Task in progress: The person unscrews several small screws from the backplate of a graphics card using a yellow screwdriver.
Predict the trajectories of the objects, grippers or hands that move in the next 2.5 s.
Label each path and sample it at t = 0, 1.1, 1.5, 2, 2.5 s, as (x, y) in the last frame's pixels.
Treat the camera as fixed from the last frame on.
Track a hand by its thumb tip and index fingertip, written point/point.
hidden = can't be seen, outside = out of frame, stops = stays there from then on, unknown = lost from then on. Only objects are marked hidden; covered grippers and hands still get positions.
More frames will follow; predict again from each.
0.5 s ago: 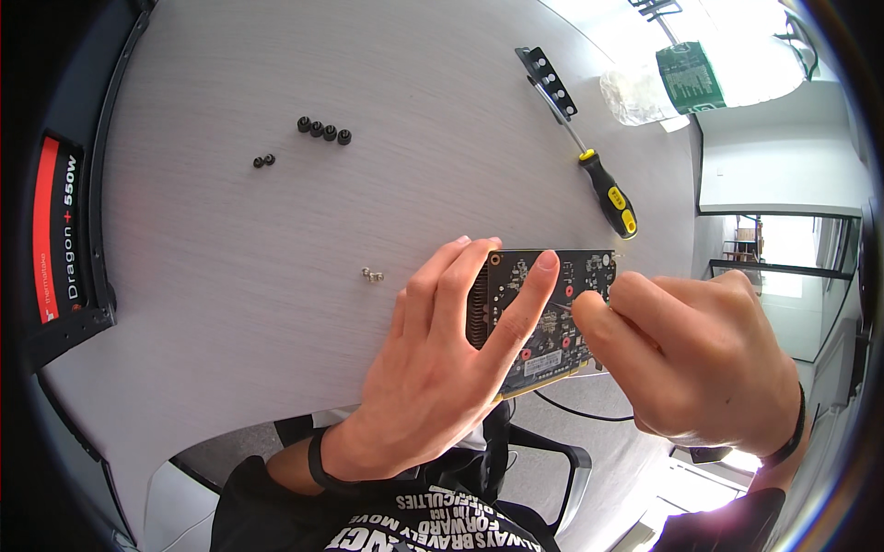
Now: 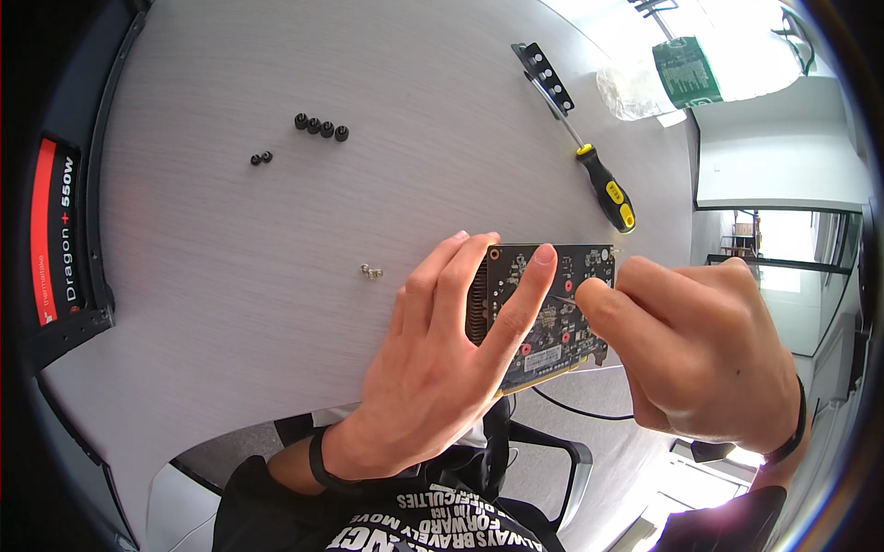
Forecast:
small yellow-handled screwdriver: (580, 302) (636, 300) (654, 344) (616, 361) (599, 369)
small silver screw: (365, 268) (365, 268) (365, 268) (365, 268) (346, 279)
left hand: (502, 355)/(542, 252) (466, 351)/(526, 251) (486, 374)/(522, 261) (330, 276)/(346, 230) (328, 288)/(333, 272)
right hand: (630, 332)/(603, 304) (639, 324)/(645, 284) (643, 358)/(664, 330) (608, 370)/(628, 351) (594, 378)/(612, 358)

